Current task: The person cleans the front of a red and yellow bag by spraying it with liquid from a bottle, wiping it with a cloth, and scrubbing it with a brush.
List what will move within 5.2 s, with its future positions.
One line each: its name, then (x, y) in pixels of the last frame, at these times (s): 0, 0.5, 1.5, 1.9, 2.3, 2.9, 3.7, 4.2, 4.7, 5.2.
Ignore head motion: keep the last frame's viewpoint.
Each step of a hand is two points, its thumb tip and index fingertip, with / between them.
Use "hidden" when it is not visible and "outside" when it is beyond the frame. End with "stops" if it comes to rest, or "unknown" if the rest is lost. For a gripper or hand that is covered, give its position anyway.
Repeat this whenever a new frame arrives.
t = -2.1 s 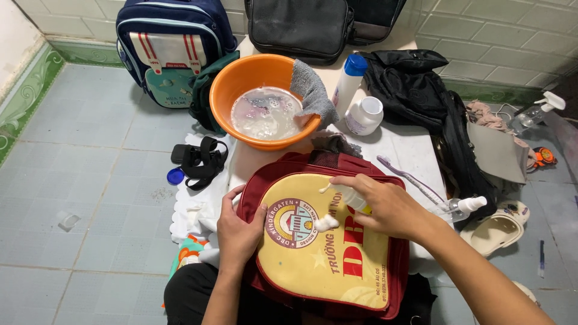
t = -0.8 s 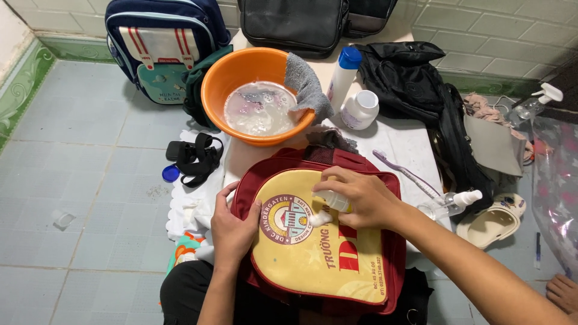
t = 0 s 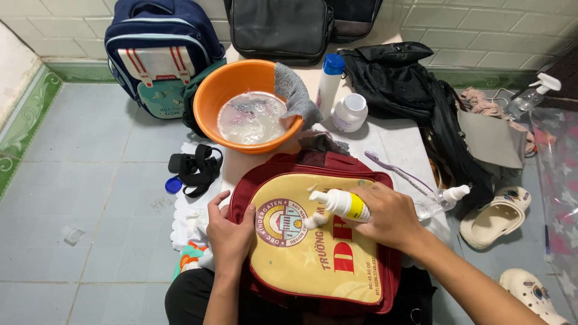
left hand: (252, 209)/(226, 192) (259, 198)/(236, 178) (338, 165)/(372, 171) (343, 170)/(373, 171) (349, 175)/(378, 175) (343, 172)/(374, 172) (343, 171)/(372, 169) (330, 155)/(365, 159) (342, 160)/(372, 160) (334, 160)/(367, 162)
right hand: (350, 217)/(348, 189) (369, 215)/(351, 185) (360, 215)/(364, 205) (366, 217)/(365, 207) (364, 217)/(367, 209) (357, 212)/(360, 204) (361, 216)/(362, 205) (358, 207)/(356, 198) (359, 207)/(361, 196) (347, 210)/(349, 200)

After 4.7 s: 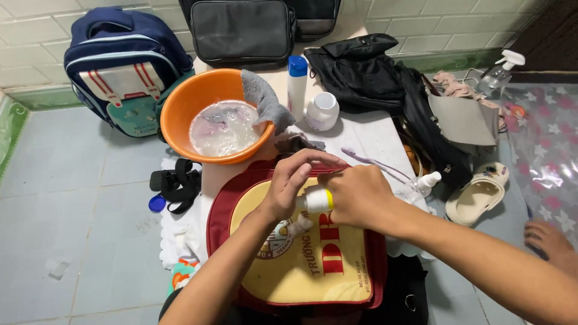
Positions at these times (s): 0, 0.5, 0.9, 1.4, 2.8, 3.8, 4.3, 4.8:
white pump bottle with yellow label: (322, 200) (315, 201) (310, 196) (308, 197) (353, 152) (365, 104) (373, 109) (373, 109)
purple and white toothbrush: (376, 163) (376, 163) (376, 163) (376, 163) (376, 163) (376, 163) (376, 163) (404, 159)
left hand: (309, 162)/(342, 158) (302, 163)/(337, 160) (302, 162)/(335, 156) (310, 166)/(340, 159) (151, 206)/(185, 172) (173, 217)/(213, 179) (180, 217)/(217, 178) (186, 203)/(216, 156)
right hand: (339, 204)/(340, 193) (327, 210)/(329, 199) (323, 203)/(326, 193) (325, 207)/(328, 198) (329, 175)/(343, 139) (351, 124)/(387, 107) (447, 139)/(449, 128) (412, 162)/(413, 157)

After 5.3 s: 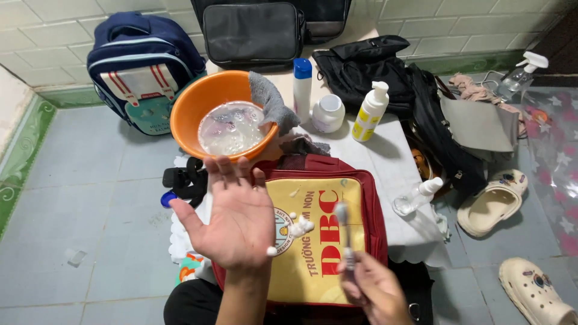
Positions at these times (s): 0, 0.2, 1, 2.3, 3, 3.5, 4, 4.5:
purple and white toothbrush: (348, 248) (323, 252) (311, 263) (313, 260) (318, 260) (321, 262) (324, 264) (347, 247)
left hand: (173, 204)/(211, 159) (178, 204)/(219, 165) (183, 220)/(225, 185) (197, 232)/(215, 190) (208, 234)/(217, 187) (211, 231)/(219, 184) (219, 228)/(224, 181) (189, 198)/(191, 184)
right hand: (362, 273)/(347, 264) (336, 267)/(323, 282) (327, 279)/(312, 290) (326, 283)/(315, 293) (331, 282)/(318, 295) (337, 283)/(324, 301) (341, 284)/(329, 300) (363, 273)/(345, 274)

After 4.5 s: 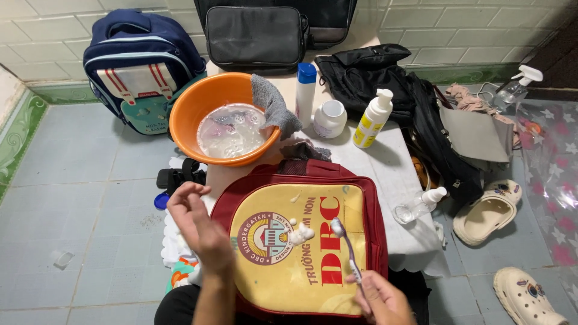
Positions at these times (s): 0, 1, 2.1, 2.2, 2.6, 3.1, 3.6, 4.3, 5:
purple and white toothbrush: (350, 254) (332, 256) (326, 264) (338, 249) (333, 237) (315, 232) (332, 251) (343, 248) (318, 274)
left hand: (195, 202)/(197, 187) (244, 210)/(224, 194) (244, 208)/(222, 198) stops
right hand: (366, 281)/(347, 281) (360, 266)/(349, 257) (348, 261)/(344, 258) (353, 247)/(354, 247) (346, 241)/(345, 239) (329, 244)/(325, 241) (347, 253)/(346, 250) (364, 258)/(353, 251) (343, 272)/(331, 269)

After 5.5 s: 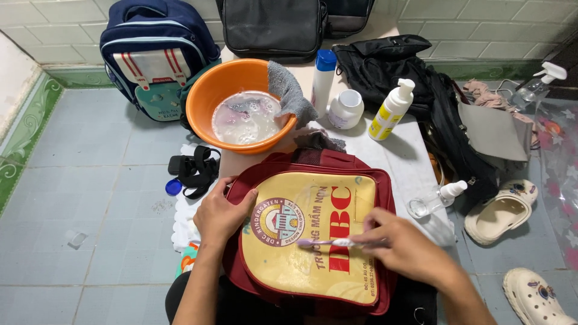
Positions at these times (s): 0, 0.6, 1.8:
purple and white toothbrush: (338, 242) (349, 204) (327, 233)
right hand: (360, 249)/(350, 242) (369, 225)/(359, 215) (353, 242)/(343, 238)

